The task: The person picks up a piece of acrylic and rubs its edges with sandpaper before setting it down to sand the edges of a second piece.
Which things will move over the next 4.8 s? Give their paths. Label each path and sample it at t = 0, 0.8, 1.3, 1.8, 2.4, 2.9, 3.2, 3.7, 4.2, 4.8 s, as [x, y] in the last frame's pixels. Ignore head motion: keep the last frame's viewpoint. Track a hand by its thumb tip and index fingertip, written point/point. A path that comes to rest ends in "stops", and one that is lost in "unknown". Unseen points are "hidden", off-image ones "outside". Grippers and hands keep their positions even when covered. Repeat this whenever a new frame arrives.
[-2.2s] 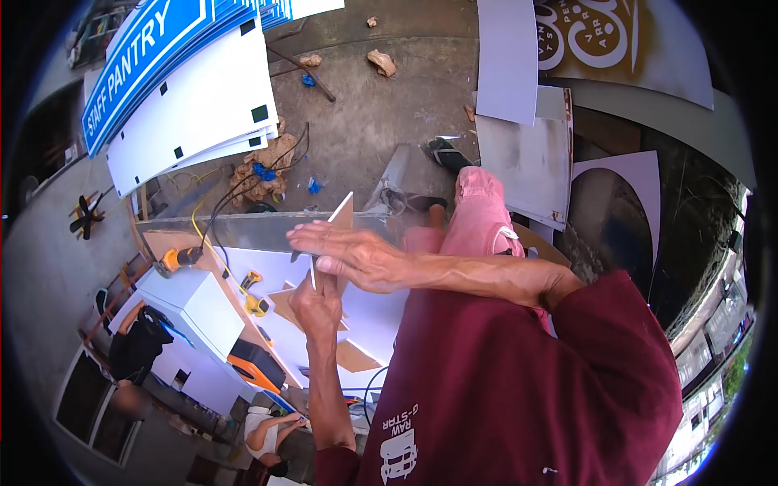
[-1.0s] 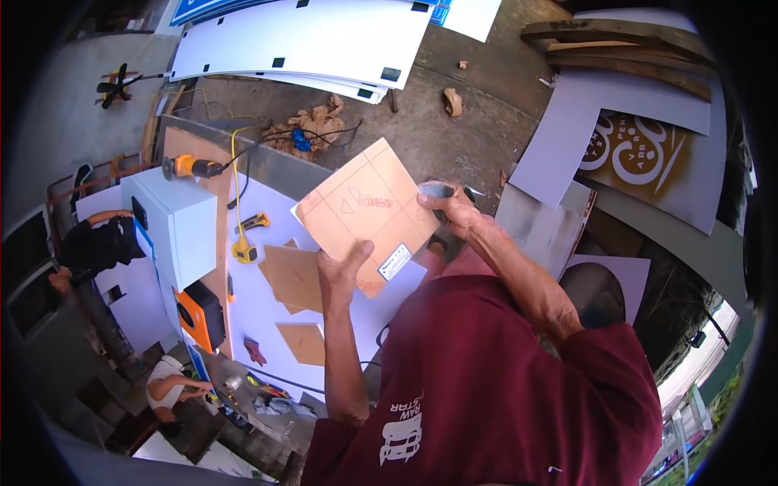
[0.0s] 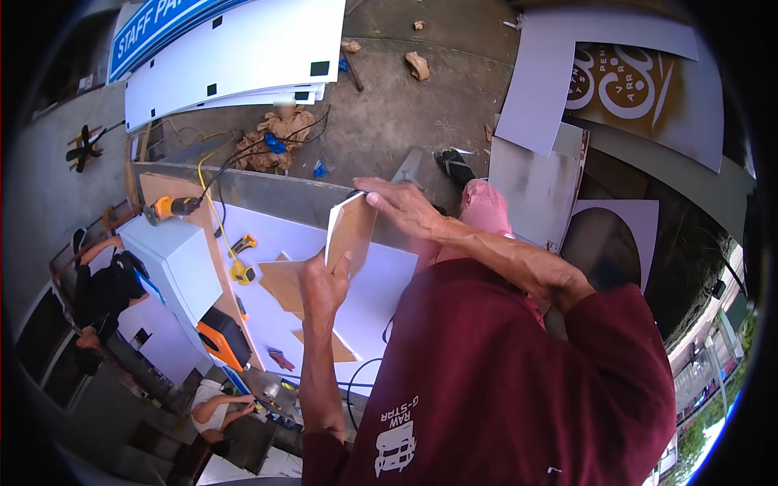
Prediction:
gray sandpaper: [357, 193] [356, 212] [370, 191] [378, 183] [386, 187] [383, 183] [375, 187] [366, 201] [376, 184] [359, 211]
right hand: [371, 196]/[358, 186] [363, 225]/[345, 199] [376, 199]/[364, 184] [383, 187]/[373, 175] [376, 196]/[368, 185] [383, 184]/[373, 175] [381, 187]/[370, 177] [376, 206]/[363, 187] [378, 183]/[371, 175] [367, 216]/[347, 193]

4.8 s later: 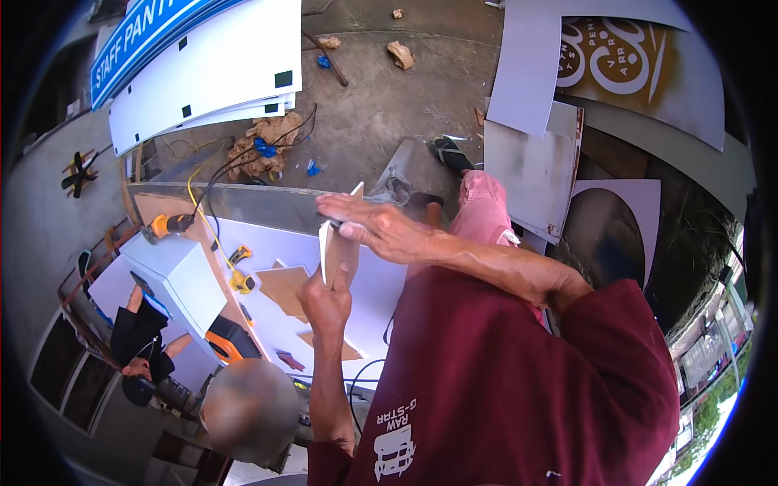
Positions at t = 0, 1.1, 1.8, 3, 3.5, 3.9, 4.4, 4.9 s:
acrylic piece with brown paper backing: [342, 248] [341, 238] [341, 243] [341, 238] stops
gray sandpaper: [334, 224] [312, 232] [337, 220] [355, 189] [327, 214] [310, 218] [352, 181] [348, 190]
right hand: [342, 230]/[322, 206] [338, 247]/[316, 215] [349, 226]/[330, 207] [357, 186]/[348, 182] [344, 215]/[319, 198] [332, 224]/[308, 207] [356, 186]/[343, 175] [354, 196]/[340, 178]

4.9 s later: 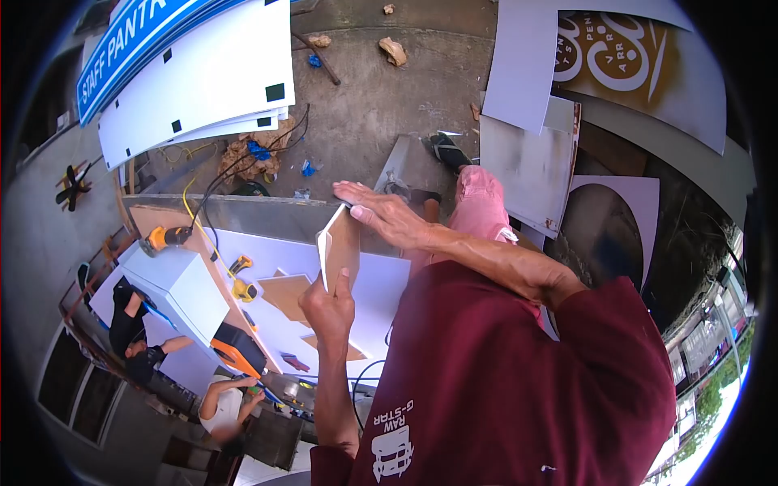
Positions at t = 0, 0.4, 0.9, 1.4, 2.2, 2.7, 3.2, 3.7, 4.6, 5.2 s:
acrylic piece with brown paper backing: [340, 248] [341, 244] [339, 250] [337, 243] [338, 245] [333, 245] [350, 263] [325, 263] [340, 262] [342, 257]
gray sandpaper: [348, 205] [354, 191] [331, 231] [353, 190] [326, 220] [377, 195] [380, 191] [393, 204] [325, 244] [330, 248]
left hand: [342, 277]/[338, 274] [344, 274]/[340, 272] [344, 271]/[340, 270] [342, 270]/[338, 269] [340, 269]/[335, 266] [333, 272]/[327, 265] [306, 289]/[315, 255] [321, 296]/[313, 280] [340, 280]/[331, 276] [341, 280]/[333, 273]
right hand: [355, 212]/[339, 192] [357, 195]/[346, 184] [347, 228]/[325, 208] [357, 188]/[348, 184] [340, 223]/[324, 206] [371, 184]/[368, 177] [369, 215]/[365, 203] [377, 218]/[376, 208] [337, 254]/[313, 229] [342, 260]/[320, 229]

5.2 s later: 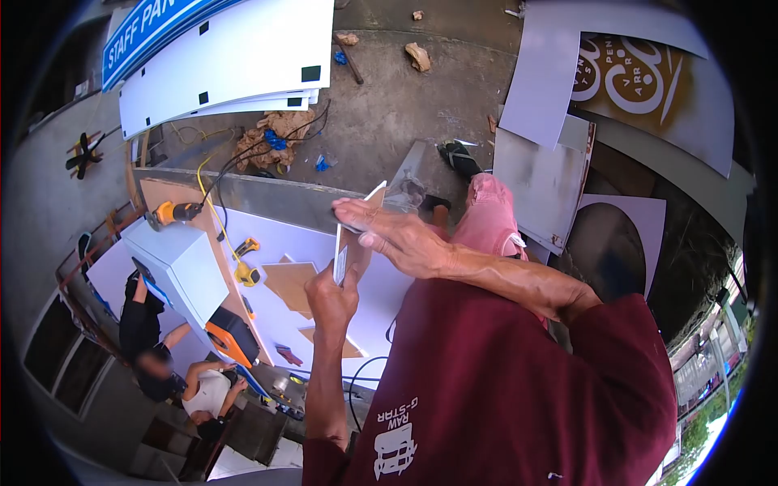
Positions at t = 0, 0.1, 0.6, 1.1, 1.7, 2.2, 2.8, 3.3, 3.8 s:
gray sandpaper: [350, 227] [366, 206] [398, 185] [388, 221] [376, 234] [376, 234] [370, 214] [360, 246] [371, 218]
right hand: [361, 240]/[342, 209] [371, 223]/[356, 197] [404, 164]/[379, 167] [380, 248]/[354, 203] [366, 272]/[342, 209] [363, 250]/[340, 211] [378, 236]/[354, 204] [377, 254]/[347, 237] [380, 227]/[355, 208]

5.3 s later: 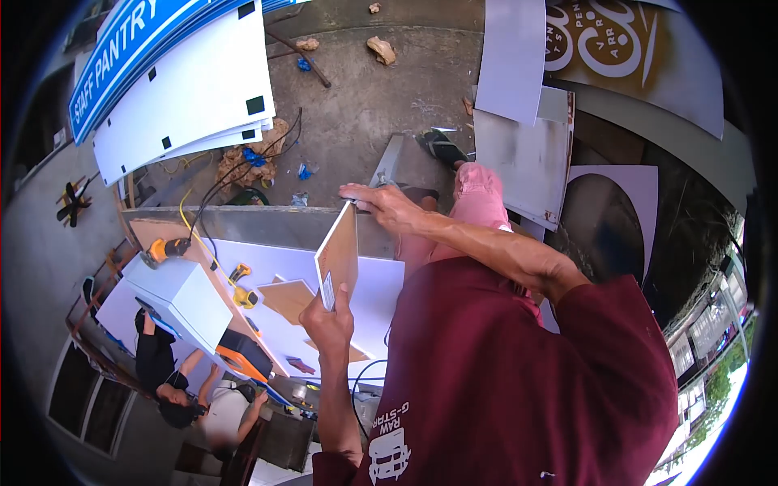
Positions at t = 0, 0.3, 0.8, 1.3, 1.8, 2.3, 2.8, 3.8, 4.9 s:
gray sandpaper: [354, 203] [369, 200] [340, 227] [344, 208] [348, 208] [334, 224] [338, 224] [302, 265] [337, 229]
right hand: [357, 206]/[338, 192] [372, 197]/[354, 184] [354, 234]/[333, 213] [357, 215]/[337, 197] [360, 212]/[337, 198] [352, 229]/[324, 216] [356, 233]/[330, 214] [346, 280]/[303, 254] [365, 235]/[327, 218]

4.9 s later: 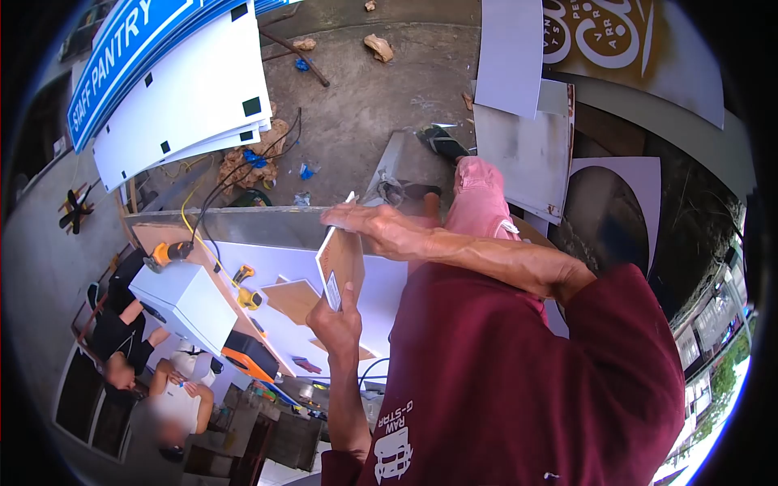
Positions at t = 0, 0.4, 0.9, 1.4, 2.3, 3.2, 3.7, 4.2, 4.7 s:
acrylic piece with brown paper backing: [342, 260] [339, 254] [339, 263] [339, 257] [335, 258] [339, 258] [338, 253] [336, 271] [325, 254]
gray sandpaper: [338, 227] [368, 194] [316, 251] [301, 262] [302, 260] [344, 210] [361, 201] [373, 182] [395, 185]
left hand: [347, 284]/[341, 283] [346, 286]/[338, 285] [345, 287]/[339, 284] [348, 284]/[340, 280] [342, 286]/[337, 286] [346, 289]/[339, 290] [345, 284]/[337, 283] [326, 289]/[320, 273] [297, 331]/[296, 278]
right hand: [366, 232]/[327, 217] [377, 188]/[355, 169] [342, 261]/[305, 238] [343, 273]/[301, 253] [336, 272]/[300, 252] [352, 220]/[334, 203] [361, 203]/[345, 192] [368, 200]/[357, 182] [385, 195]/[381, 185]

